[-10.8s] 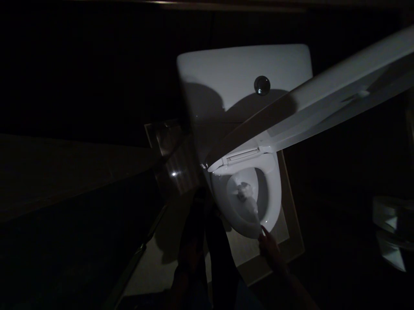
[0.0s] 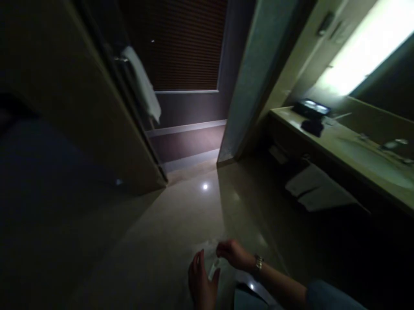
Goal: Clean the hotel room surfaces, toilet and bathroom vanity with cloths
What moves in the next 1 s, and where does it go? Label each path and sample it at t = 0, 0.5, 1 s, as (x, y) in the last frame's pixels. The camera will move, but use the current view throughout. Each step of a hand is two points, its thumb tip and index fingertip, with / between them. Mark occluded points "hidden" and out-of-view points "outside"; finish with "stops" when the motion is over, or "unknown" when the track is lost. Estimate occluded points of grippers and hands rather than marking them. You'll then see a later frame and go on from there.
clear plastic trash bag: (217, 271) (258, 181) (273, 141)
left hand: (212, 269)/(205, 257) (249, 174)/(245, 175) (259, 130)/(263, 130)
right hand: (219, 254)/(221, 259) (265, 176)/(259, 174) (292, 123)/(289, 123)

